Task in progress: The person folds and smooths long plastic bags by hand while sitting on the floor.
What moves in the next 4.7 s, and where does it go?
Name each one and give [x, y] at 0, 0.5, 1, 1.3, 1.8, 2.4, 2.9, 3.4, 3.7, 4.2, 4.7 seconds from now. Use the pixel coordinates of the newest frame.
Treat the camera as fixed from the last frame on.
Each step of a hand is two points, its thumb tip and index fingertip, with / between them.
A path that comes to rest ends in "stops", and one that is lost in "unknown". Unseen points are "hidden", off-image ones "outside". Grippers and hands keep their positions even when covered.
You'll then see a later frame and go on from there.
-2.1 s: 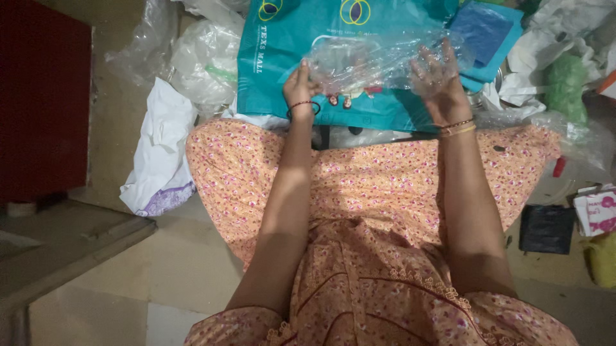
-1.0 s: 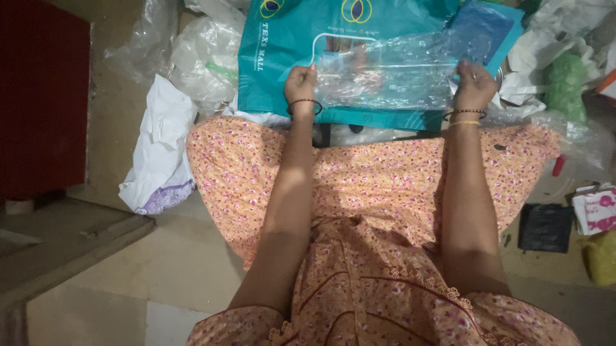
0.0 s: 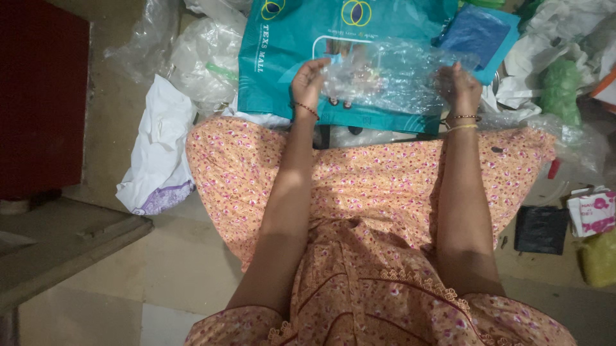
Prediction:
long clear plastic bag: [397, 77] [414, 58] [400, 78] [407, 72] [420, 99] [429, 101] [428, 99] [398, 94] [387, 86] [391, 77] [394, 72]
left hand: [324, 74]/[323, 64] [280, 63]/[290, 66] [334, 72]/[328, 64] [339, 78]/[336, 62] [354, 89]/[342, 43] [369, 91]/[364, 72] [357, 78]/[353, 76] [330, 64]/[327, 64] [310, 62]/[310, 59] [302, 64]/[302, 65] [297, 60]/[295, 59]
right hand: [457, 65]/[445, 71] [482, 66]/[482, 68] [446, 79]/[491, 58] [468, 73]/[520, 67] [351, 87]/[361, 69] [381, 67]/[387, 65] [368, 82]/[374, 68] [400, 93]/[415, 85] [445, 82]/[454, 80] [458, 65]/[458, 71] [505, 64]/[492, 59]

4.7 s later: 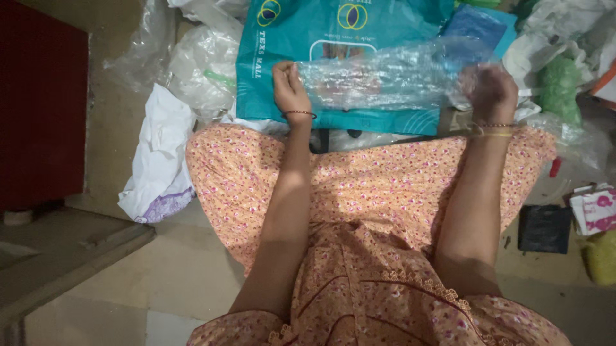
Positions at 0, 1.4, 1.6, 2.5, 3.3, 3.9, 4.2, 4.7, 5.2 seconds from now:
long clear plastic bag: [390, 77] [384, 68] [382, 73] [394, 83] [394, 95] [390, 95] [387, 77] [399, 84] [391, 87]
left hand: [293, 67]/[292, 65] [296, 63]/[302, 78] [316, 79]/[313, 72] [307, 65]/[302, 73] [312, 67]/[311, 67] [300, 69]/[298, 70] [295, 72]/[296, 76] [305, 70]/[305, 78] [313, 69]/[307, 72]
right hand: [498, 67]/[486, 62] [454, 93]/[452, 89] [455, 96]/[448, 90] [488, 69]/[482, 77] [479, 68]/[470, 78] [472, 72]/[465, 82] [483, 71]/[470, 65] [480, 67]/[479, 76] [445, 71]/[459, 51]

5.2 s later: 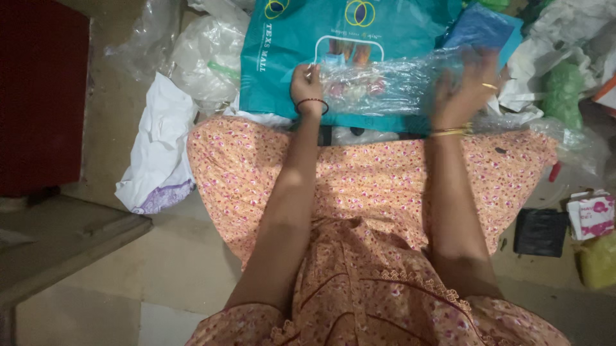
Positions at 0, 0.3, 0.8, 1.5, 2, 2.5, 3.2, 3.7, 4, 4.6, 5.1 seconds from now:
long clear plastic bag: [397, 85] [401, 96] [383, 86] [389, 84] [398, 84] [393, 89] [410, 87] [405, 94] [394, 81] [370, 85] [375, 79]
left hand: [318, 64]/[311, 67] [318, 67]/[317, 71] [308, 72]/[305, 75] [367, 100]/[340, 69] [347, 89]/[322, 67] [320, 85]/[310, 70] [317, 68]/[321, 61] [308, 58]/[314, 55] [300, 42]/[307, 43] [274, 45]/[279, 50] [272, 45]/[279, 50]
right hand: [453, 70]/[469, 50] [324, 103]/[321, 80] [368, 96]/[391, 67] [425, 74]/[456, 61] [470, 65]/[464, 77] [471, 87]/[472, 72] [500, 65]/[492, 73] [503, 67]/[515, 72] [490, 75]/[496, 63] [454, 92]/[462, 73] [473, 88]/[479, 89]

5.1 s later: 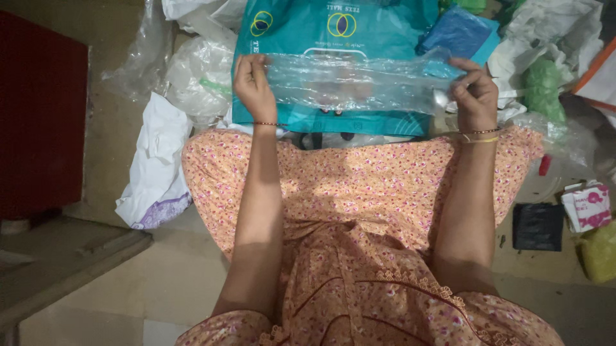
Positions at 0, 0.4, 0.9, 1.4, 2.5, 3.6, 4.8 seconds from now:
long clear plastic bag: [358, 84] [357, 90] [348, 93] [351, 89] [382, 85] [381, 74] [365, 70]
left hand: [257, 57]/[265, 61] [258, 56]/[265, 62] [263, 61]/[267, 64] [250, 58]/[258, 58] [294, 84]/[303, 66] [306, 74]/[311, 72] [279, 57]/[283, 51]
right hand: [452, 87]/[458, 88] [445, 86]/[451, 79] [423, 104]/[429, 79] [445, 91]/[458, 90] [459, 74]/[464, 63] [454, 86]/[461, 71] [431, 95]/[436, 83]

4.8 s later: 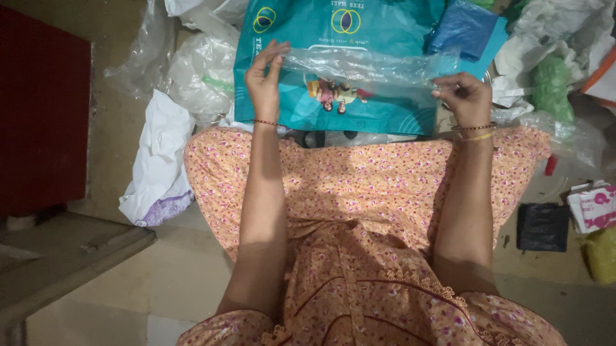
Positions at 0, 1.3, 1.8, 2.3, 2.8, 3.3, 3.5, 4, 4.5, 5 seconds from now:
long clear plastic bag: [368, 69] [371, 87] [378, 88] [379, 97] [380, 99] [382, 98] [383, 97] [374, 97] [376, 93] [370, 90]
left hand: [281, 57]/[286, 51] [278, 59]/[281, 55] [293, 65]/[293, 65] [338, 94]/[338, 78] [346, 115]/[329, 81] [336, 105]/[328, 80] [335, 106]/[326, 79] [336, 103]/[320, 77] [346, 113]/[340, 89] [330, 99]/[320, 69]
right hand: [434, 95]/[439, 82] [456, 70]/[462, 66] [475, 59]/[474, 63] [443, 63]/[452, 67] [451, 63]/[459, 67] [320, 116]/[324, 89] [330, 111]/[337, 83] [376, 104]/[407, 76] [336, 118]/[341, 91] [364, 104]/[388, 76]

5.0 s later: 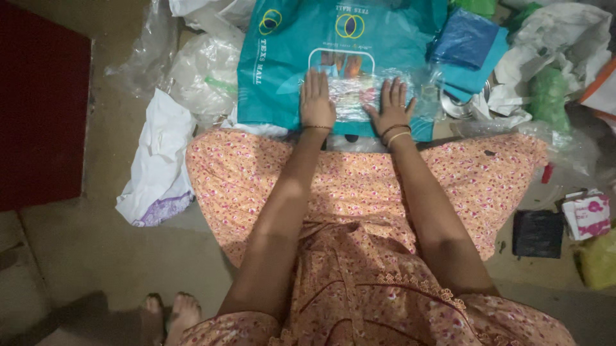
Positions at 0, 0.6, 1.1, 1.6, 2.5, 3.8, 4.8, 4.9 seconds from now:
long clear plastic bag: [372, 94] [348, 93] [353, 98] [358, 93] [359, 103] [368, 97] stops
left hand: [331, 102]/[322, 71] [344, 105]/[338, 81] [340, 115]/[330, 89] [339, 108]/[338, 93] [334, 100]/[327, 91] [317, 102]/[308, 98] [309, 93]/[297, 88] [316, 92]/[295, 86]
right hand: [366, 107]/[389, 80] [338, 107]/[348, 80] [382, 104]/[408, 73] [375, 125]/[362, 100] [374, 123]/[377, 104] [425, 83]/[438, 72] [344, 125]/[349, 94] [345, 125]/[348, 93]

